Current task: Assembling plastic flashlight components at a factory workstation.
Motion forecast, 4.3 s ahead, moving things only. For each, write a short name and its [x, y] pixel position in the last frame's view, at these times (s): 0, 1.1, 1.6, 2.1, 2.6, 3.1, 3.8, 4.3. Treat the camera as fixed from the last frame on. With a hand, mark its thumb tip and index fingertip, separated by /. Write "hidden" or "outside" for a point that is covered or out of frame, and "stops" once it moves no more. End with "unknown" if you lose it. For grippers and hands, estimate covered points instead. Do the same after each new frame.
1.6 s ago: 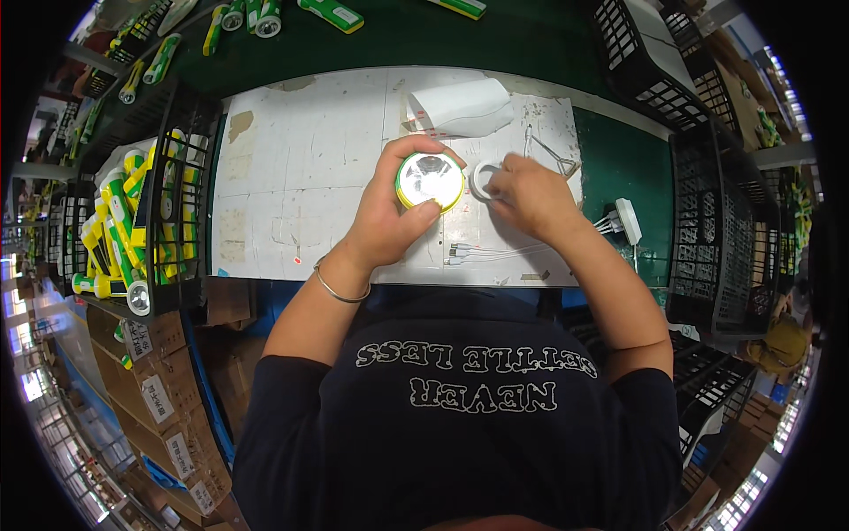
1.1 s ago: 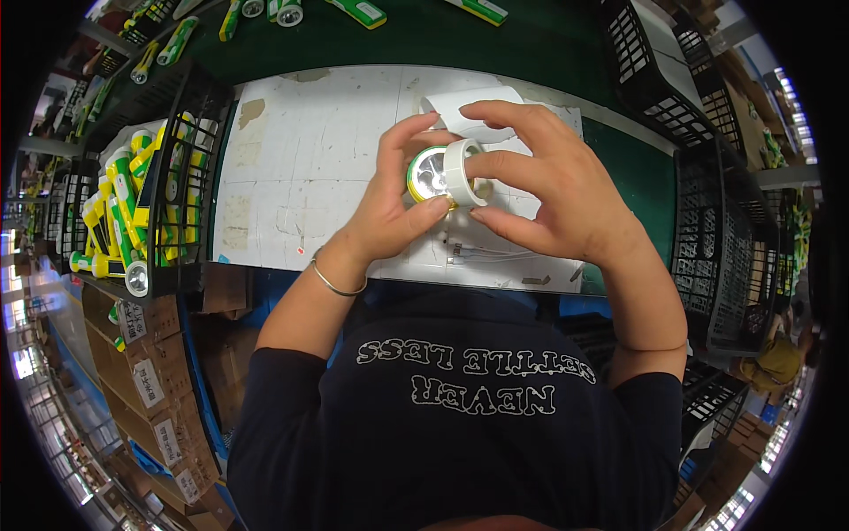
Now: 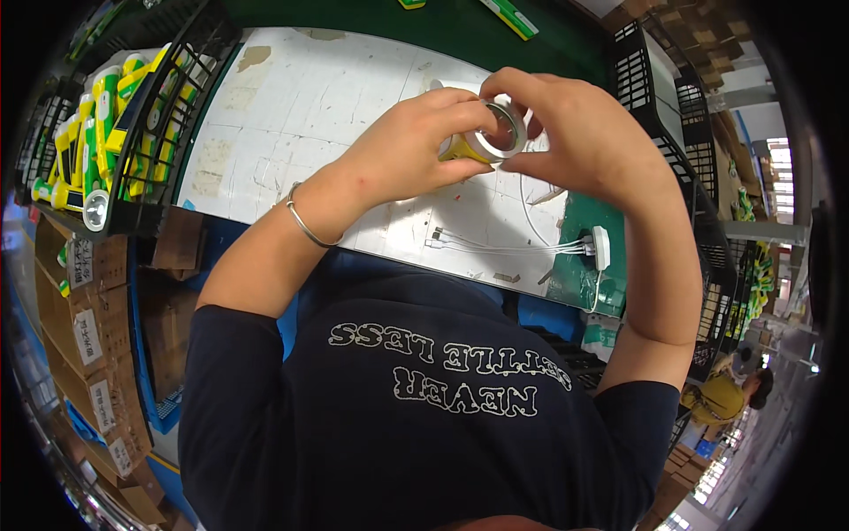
green and yellow flashlight: [460, 149] [466, 146] [471, 165] [471, 165] [477, 175] [483, 172] [494, 173] [498, 205]
white plastic lens ring: [497, 129] [504, 131] [474, 86] [495, 100] [502, 112] [514, 112] [527, 111] [514, 138]
left hand: [478, 171]/[492, 135] [485, 167]/[505, 133] [484, 86]/[491, 73] [474, 125]/[495, 145] [481, 128]/[504, 157] [492, 132]/[505, 154] [511, 141]/[512, 153] [514, 132]/[521, 146]
right hand: [499, 155]/[518, 116] [488, 155]/[529, 129] [441, 215]/[445, 184] [485, 208]/[469, 232] [555, 177]/[550, 167] [545, 205]/[535, 203] [503, 210]/[516, 215] [480, 260]/[463, 255]

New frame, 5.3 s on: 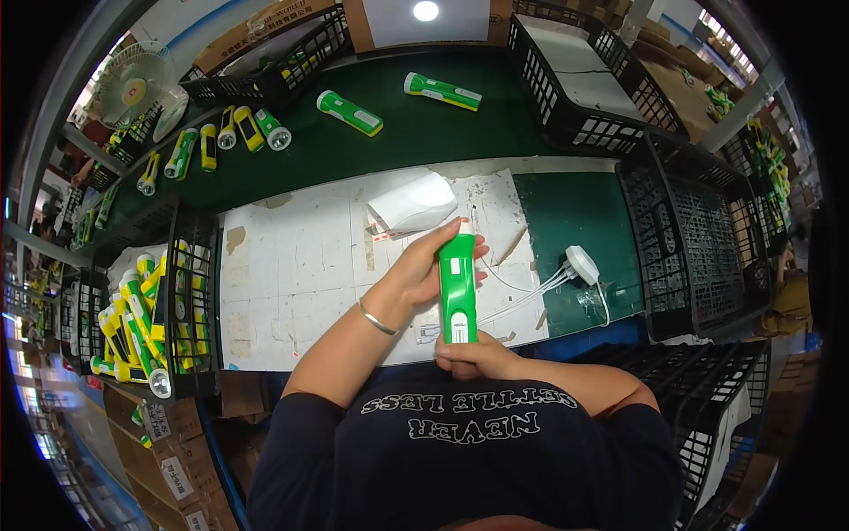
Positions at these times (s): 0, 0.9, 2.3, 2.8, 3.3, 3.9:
green and yellow flashlight: [458, 285] [425, 258] [421, 269] [416, 248] [428, 250] [398, 234]
white plastic lens ring: [456, 227] [414, 187] [445, 219] [426, 199] [441, 197] [408, 189]
thin metal tool: hidden hidden [489, 215] [474, 213] [475, 229] hidden
left hand: [458, 227]/[473, 231] [405, 223]/[435, 227] [432, 303]/[425, 267] [432, 277]/[408, 245] [443, 278]/[420, 244] [412, 258]/[385, 226]
right hand: [438, 351]/[446, 366] [465, 346]/[476, 340] [474, 233]/[490, 216] [471, 219]/[484, 214] [455, 245]/[456, 247] [460, 260]/[465, 262]

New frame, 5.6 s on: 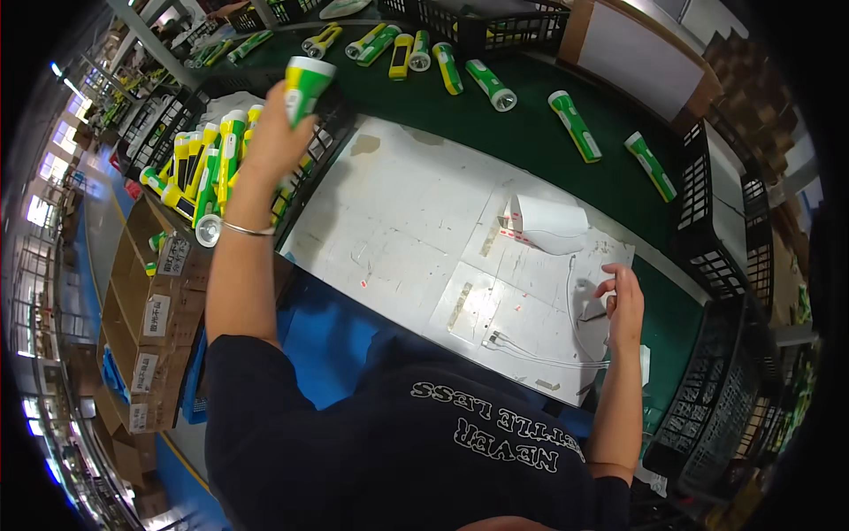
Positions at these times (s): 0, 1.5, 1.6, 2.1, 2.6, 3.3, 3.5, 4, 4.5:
green and yellow flashlight: [300, 100] [265, 132] stops
green and yellow flashlight: [574, 126] [534, 176] [550, 222] [542, 272] [546, 275] [531, 254] [542, 270] [537, 284] [517, 273]
thin metal tool: [596, 316] hidden [573, 286] [578, 323] [557, 333] [522, 348] [564, 284] [600, 291] [595, 288]
left hand: [311, 117]/[288, 82] [523, 131]/[539, 147] [555, 182]/[567, 200] [560, 236]/[570, 255] [562, 243]/[567, 249] [540, 212]/[555, 227] [550, 237]/[560, 245] [540, 305]/[554, 267] [499, 310]/[513, 273]
right hand: [621, 267]/[604, 265] [536, 230]/[570, 218] [545, 285]/[576, 267] [578, 329]/[576, 328] [541, 324]/[552, 325] [515, 363]/[535, 364] [528, 308]/[559, 319] [577, 297]/[589, 258] [564, 289]/[576, 260]

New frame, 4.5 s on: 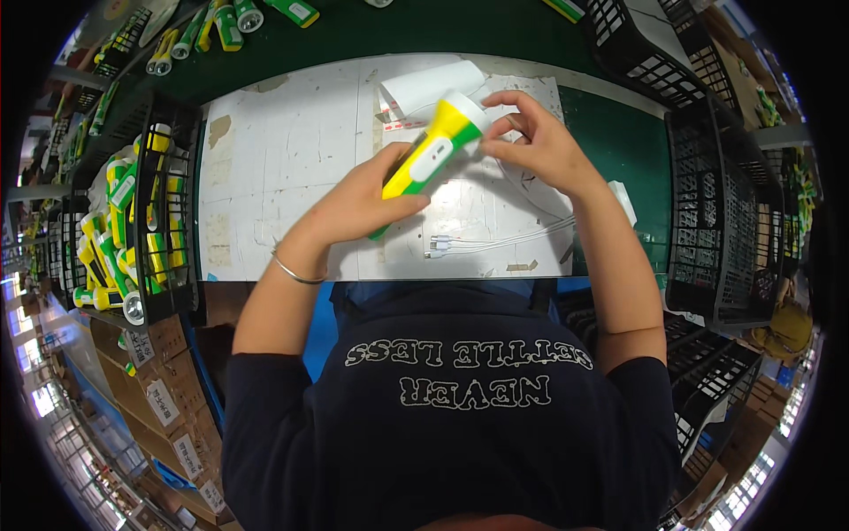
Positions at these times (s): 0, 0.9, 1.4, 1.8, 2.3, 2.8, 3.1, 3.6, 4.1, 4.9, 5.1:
green and yellow flashlight: [424, 162] [453, 144] [164, 109] [123, 218] stops
green and yellow flashlight: [565, 9] [565, 9] [565, 9] outside outside [481, 132] [478, 151] [499, 215] [496, 242] [475, 167] [480, 178]
white charging cable: [523, 196] [527, 203] [497, 191] stops
thin metal tool: [523, 138] [511, 137] hidden hidden hidden [529, 182] [512, 183] hidden hidden [515, 185] [517, 179]
left hand: [422, 212]/[421, 163] [446, 181]/[432, 126] [207, 124]/[162, 112] [130, 243]/[106, 241] [377, 58]/[378, 45] [459, 99]/[483, 117] [458, 110]/[485, 131] [469, 115]/[497, 123] [508, 150]/[506, 149] [468, 125]/[476, 130] [472, 126]/[483, 132]
right hand: [487, 155]/[488, 117] [483, 151]/[483, 155] [515, 113]/[517, 108] [554, 19]/[567, 7] [521, 29]/[542, 35] [516, 192]/[524, 180] [514, 194]/[514, 193] [472, 259]/[459, 263] [444, 277]/[445, 293] [524, 194]/[511, 203] [499, 209]/[509, 205]

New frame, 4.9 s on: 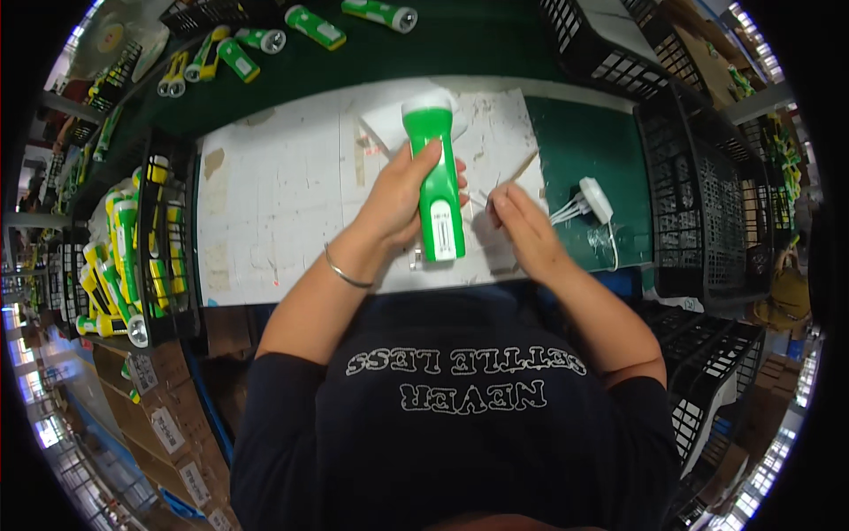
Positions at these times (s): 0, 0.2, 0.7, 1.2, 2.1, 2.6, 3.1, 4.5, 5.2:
green and yellow flashlight: [436, 177] [439, 184] [429, 184] [423, 191] [397, 170] [415, 160] [102, 225] hidden hidden
green and yellow flashlight: hidden hidden hidden hidden hidden hidden [410, 15] [410, 15] [424, 168]
thin metal tool: [486, 195] [487, 189] [491, 174] [495, 157] [469, 156] [471, 158] hidden hidden hidden
left hand: [435, 145]/[446, 149] [438, 144]/[451, 150] [428, 146]/[435, 145] [427, 218]/[422, 172] [413, 210]/[389, 169] [417, 203]/[395, 155] [127, 226]/[108, 231] [205, 133]/[183, 111] [411, 107]/[467, 128]
right hand: [495, 201]/[485, 213] [472, 217]/[479, 212] [436, 224]/[478, 218] [476, 203]/[460, 142] [444, 174]/[449, 177] [444, 175]/[449, 182] [482, 173]/[481, 173] [454, 44]/[475, 25] [473, 97]/[450, 84]

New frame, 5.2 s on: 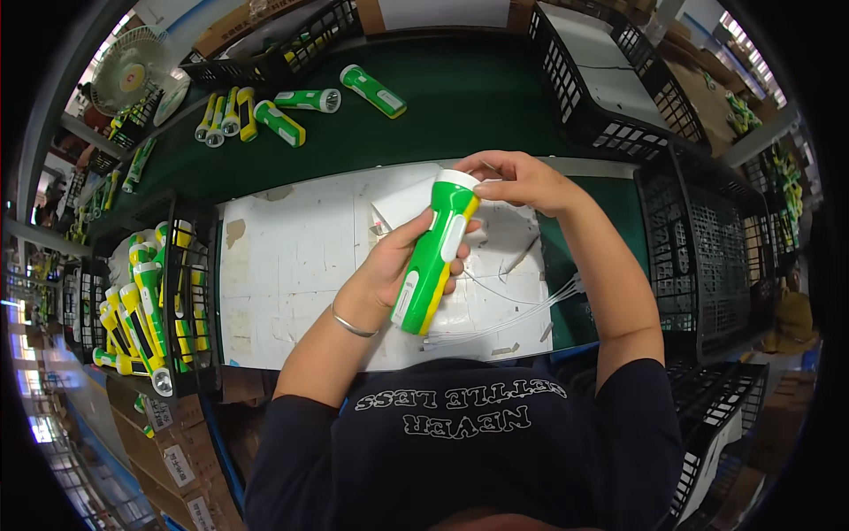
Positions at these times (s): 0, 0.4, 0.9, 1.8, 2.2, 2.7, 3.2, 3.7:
green and yellow flashlight: [435, 252] [432, 255] [443, 254] [438, 262] [430, 278] [415, 261] [432, 253] [322, 229]
thin metal tool: hidden hidden hidden [506, 249] [484, 248] [463, 248] [481, 252] hidden
left hand: [421, 207]/[473, 226] [424, 223]/[450, 237] [438, 233]/[452, 236] [451, 286]/[441, 256] [390, 325]/[386, 290] [424, 301]/[405, 261] [438, 296]/[417, 251] [331, 255]/[283, 226]
right hand: [479, 197]/[459, 177] [482, 270]/[482, 264] [462, 297]/[468, 292] [476, 263]/[479, 239] [480, 298]/[467, 239] [451, 256]/[460, 248] [458, 269]/[462, 272] [468, 276]/[475, 279]

